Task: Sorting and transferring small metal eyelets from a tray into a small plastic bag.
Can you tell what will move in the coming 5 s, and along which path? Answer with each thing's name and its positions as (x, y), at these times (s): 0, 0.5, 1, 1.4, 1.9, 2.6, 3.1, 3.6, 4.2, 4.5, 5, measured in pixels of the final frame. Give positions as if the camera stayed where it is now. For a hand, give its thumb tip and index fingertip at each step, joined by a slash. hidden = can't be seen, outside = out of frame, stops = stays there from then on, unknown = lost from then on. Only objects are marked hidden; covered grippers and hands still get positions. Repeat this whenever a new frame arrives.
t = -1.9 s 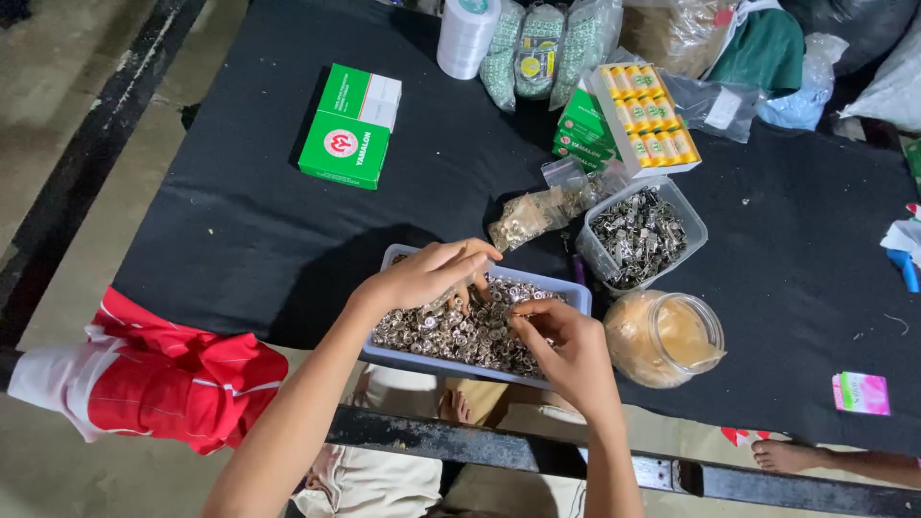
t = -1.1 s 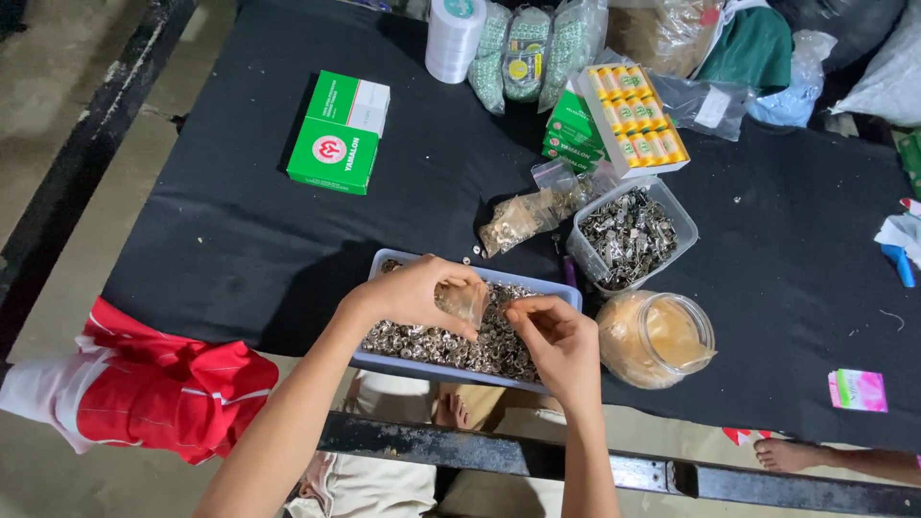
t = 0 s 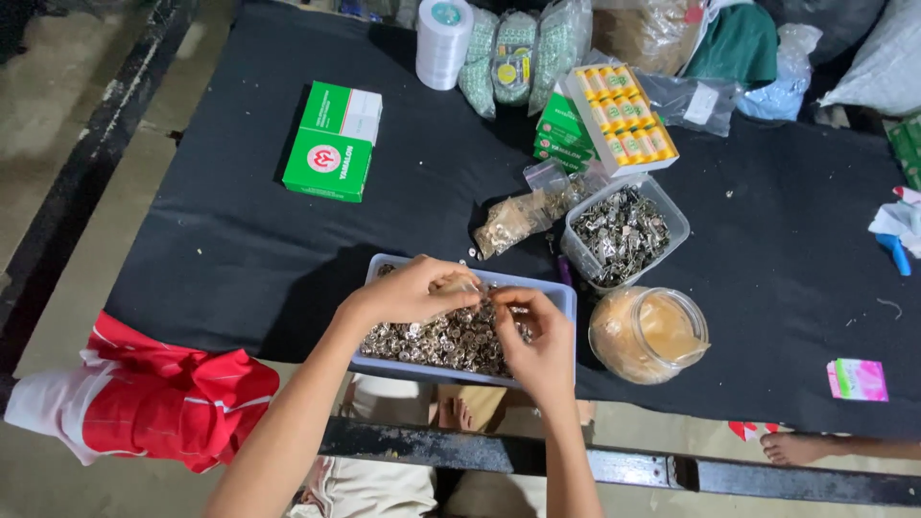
small clear plastic zip bag: (456, 289) (455, 287) (456, 302) (456, 293) (438, 282) (456, 299) stops
left hand: (477, 299)/(478, 292) (473, 269)/(482, 283) (477, 340)/(480, 302) (479, 308)/(479, 297) (452, 252)/(448, 263) (476, 328)/(476, 302) (475, 328)/(473, 302) (474, 323)/(472, 299) (475, 327)/(471, 302) (475, 325)/(473, 299) (476, 334)/(482, 303)
right hand: (497, 308)/(495, 299) (488, 333)/(479, 323) (495, 310)/(493, 304) (491, 307)/(483, 303) (483, 332)/(472, 321) (483, 320)/(491, 308) (496, 315)/(490, 296) (495, 313)/(486, 303) (482, 322)/(490, 311) (506, 310)/(497, 291) (489, 309)/(478, 295)

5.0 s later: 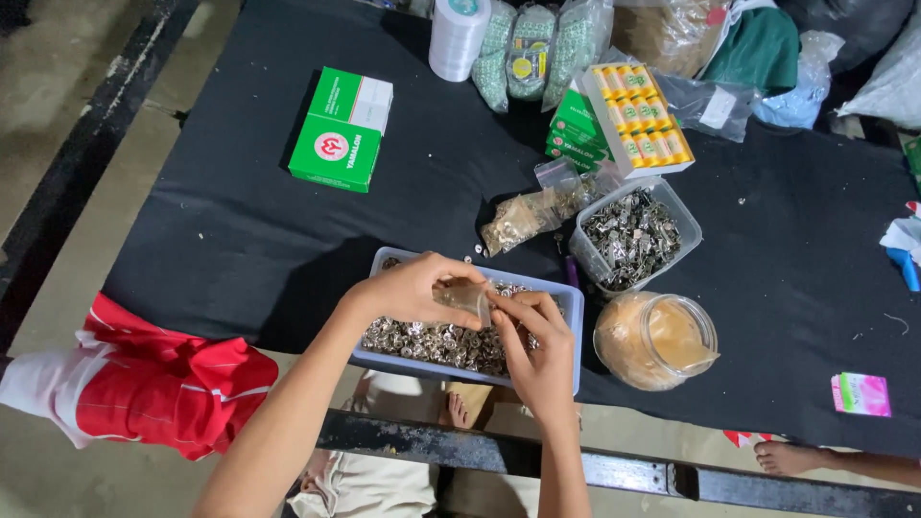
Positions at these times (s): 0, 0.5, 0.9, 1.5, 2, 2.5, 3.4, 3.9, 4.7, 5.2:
small clear plastic zip bag: (462, 299) (466, 297) (489, 300) (495, 279) (468, 248) (463, 250) (456, 249) (441, 230) (457, 278) (464, 294)
left hand: (484, 334)/(490, 302) (482, 317)/(492, 291) (478, 333)/(490, 296) (476, 318)/(487, 294) (477, 283)/(490, 246) (465, 272)/(496, 246) (474, 282)/(481, 276) (461, 249)/(482, 231) (480, 308)/(493, 280) (475, 308)/(491, 291)
right hand: (497, 308)/(487, 294) (499, 313)/(485, 283) (530, 301)/(519, 296) (485, 319)/(487, 322) (460, 332)/(483, 293) (485, 314)/(486, 301) (501, 314)/(488, 302) (453, 331)/(448, 318) (487, 306)/(492, 294) (488, 309)/(498, 295)

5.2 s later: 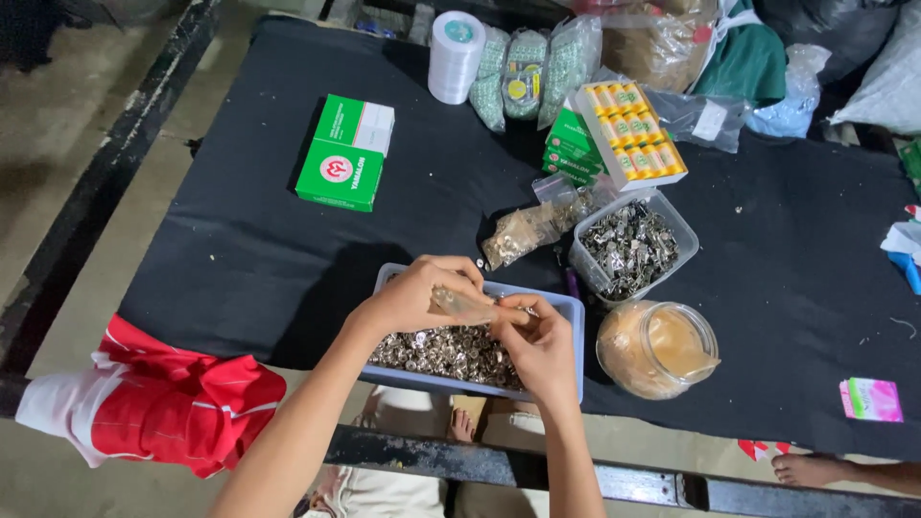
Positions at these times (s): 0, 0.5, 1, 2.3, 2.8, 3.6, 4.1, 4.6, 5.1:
small clear plastic zip bag: (466, 307) (463, 301) (436, 271) (440, 268) (465, 294) (470, 311) (464, 308) (464, 316) (464, 322)
left hand: (477, 319)/(492, 303) (483, 315)/(493, 297) (465, 272)/(470, 281) (466, 272)/(473, 280) (483, 318)/(500, 284) (486, 342)/(498, 299) (487, 344)/(479, 307) (478, 337)/(475, 316) (467, 334)/(471, 323)
right hand: (491, 321)/(500, 307) (497, 318)/(504, 308) (498, 324)/(451, 311) (433, 329)/(431, 328) (525, 319)/(519, 317) (515, 332)/(510, 324) (508, 334)/(504, 327) (489, 340)/(486, 328) (479, 340)/(474, 320)

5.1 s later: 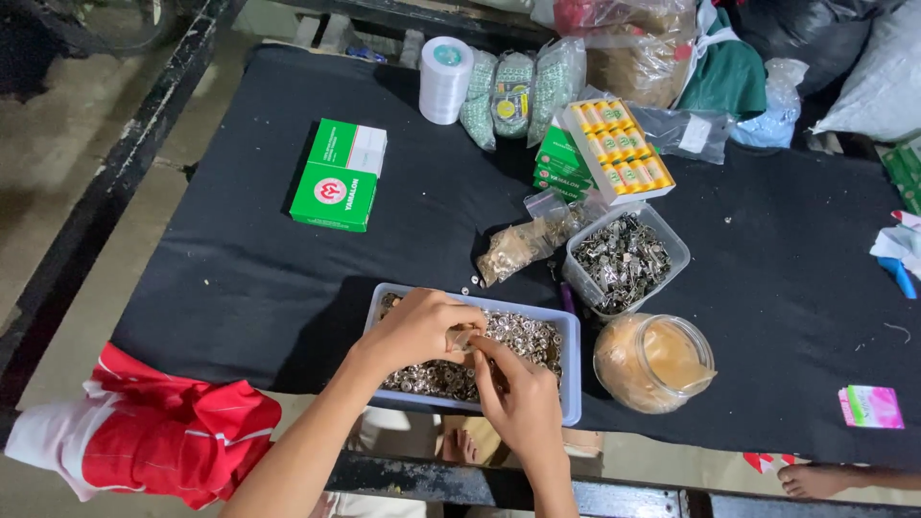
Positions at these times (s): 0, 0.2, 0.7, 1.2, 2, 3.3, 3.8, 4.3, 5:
small clear plastic zip bag: (462, 340) (460, 337) (469, 334) (472, 334) (461, 311) (470, 339) (470, 336) (469, 339) (486, 326)
left hand: (466, 352)/(469, 341) (468, 350)/(477, 336) (486, 353)/(496, 324) (483, 358)/(475, 331) (487, 323)/(474, 307) (469, 347)/(486, 338) (471, 341)/(483, 336) (464, 347)/(482, 336) (496, 342)/(472, 343)
right hand: (478, 358)/(471, 339) (474, 358)/(470, 343) (501, 345)/(494, 339) (511, 343)/(501, 318) (513, 341)/(502, 323) (504, 343)/(494, 336) (497, 347)/(495, 345) (504, 349)/(501, 348) (524, 338)/(510, 337)

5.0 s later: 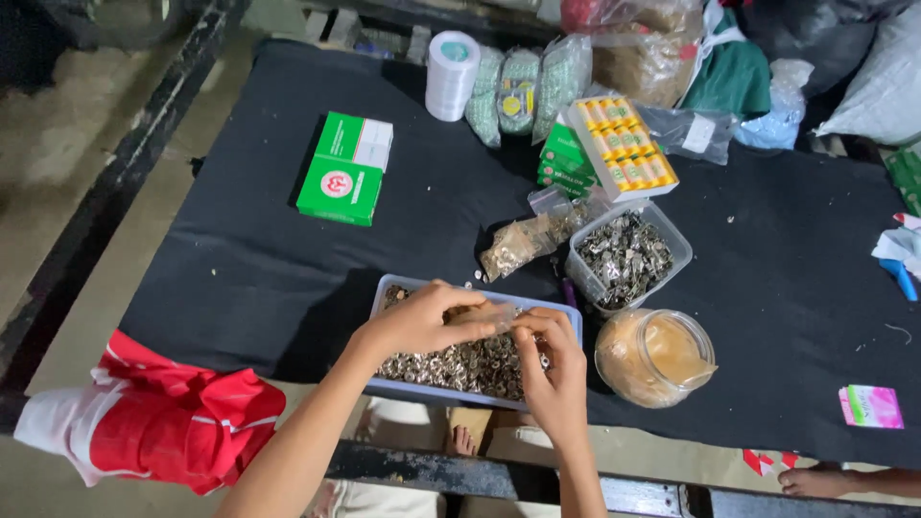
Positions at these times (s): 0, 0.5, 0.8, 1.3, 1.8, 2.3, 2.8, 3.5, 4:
small clear plastic zip bag: (485, 317) (480, 304) (484, 303) (477, 299) (481, 295) (483, 292) (483, 287) (480, 282) (474, 282)
left hand: (495, 333)/(472, 334) (484, 303)/(483, 312) (486, 309)/(488, 309) (481, 303)/(487, 306) (483, 303)/(485, 305) (487, 302)/(479, 307) (480, 290)/(469, 307) (478, 281)/(474, 302) (468, 281)/(479, 288)
right hand: (523, 329)/(509, 328) (478, 360)/(497, 324) (493, 351)/(494, 334) (493, 347)/(496, 332) (491, 342)/(499, 323) (495, 338)/(500, 324) (495, 340)/(495, 321) (488, 335)/(487, 320) (489, 338)/(483, 320)

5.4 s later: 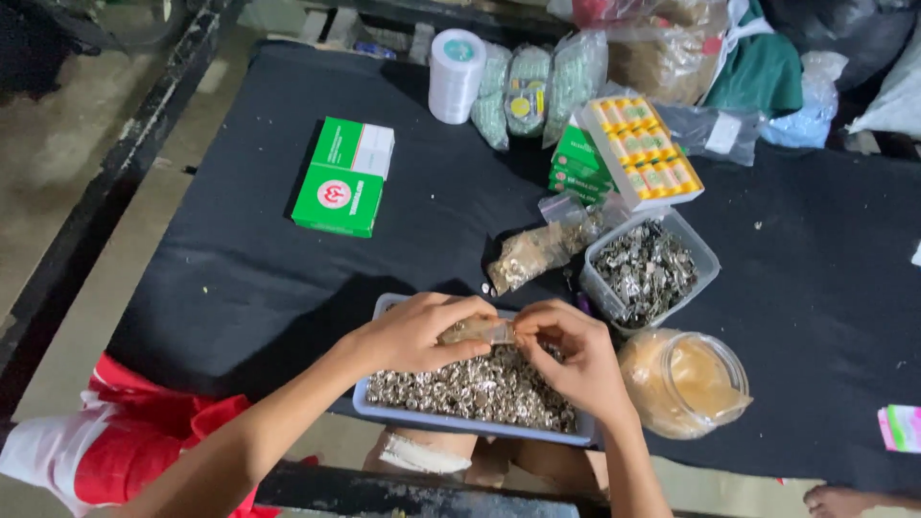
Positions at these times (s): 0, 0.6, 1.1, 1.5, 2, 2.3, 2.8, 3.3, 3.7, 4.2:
small clear plastic zip bag: (479, 332) (452, 304) (451, 307) (452, 309) (450, 307) (442, 301) (448, 318) (446, 329) (454, 349) (456, 321)
left hand: (488, 349)/(494, 327) (447, 309)/(463, 302) (447, 304)/(453, 329) (442, 308)/(468, 312) (438, 308)/(466, 306) (433, 301)/(463, 298) (457, 329)/(469, 310) (457, 353)/(474, 310) (465, 378)/(482, 327) (461, 339)/(474, 305)
right hand: (519, 337)/(513, 329) (501, 340)/(485, 332) (465, 361)/(455, 342) (505, 354)/(479, 340) (500, 349)/(473, 338) (491, 358)/(469, 348) (475, 399)/(470, 388) (483, 361)/(476, 352) (487, 358)/(494, 353) (494, 354)/(488, 345)

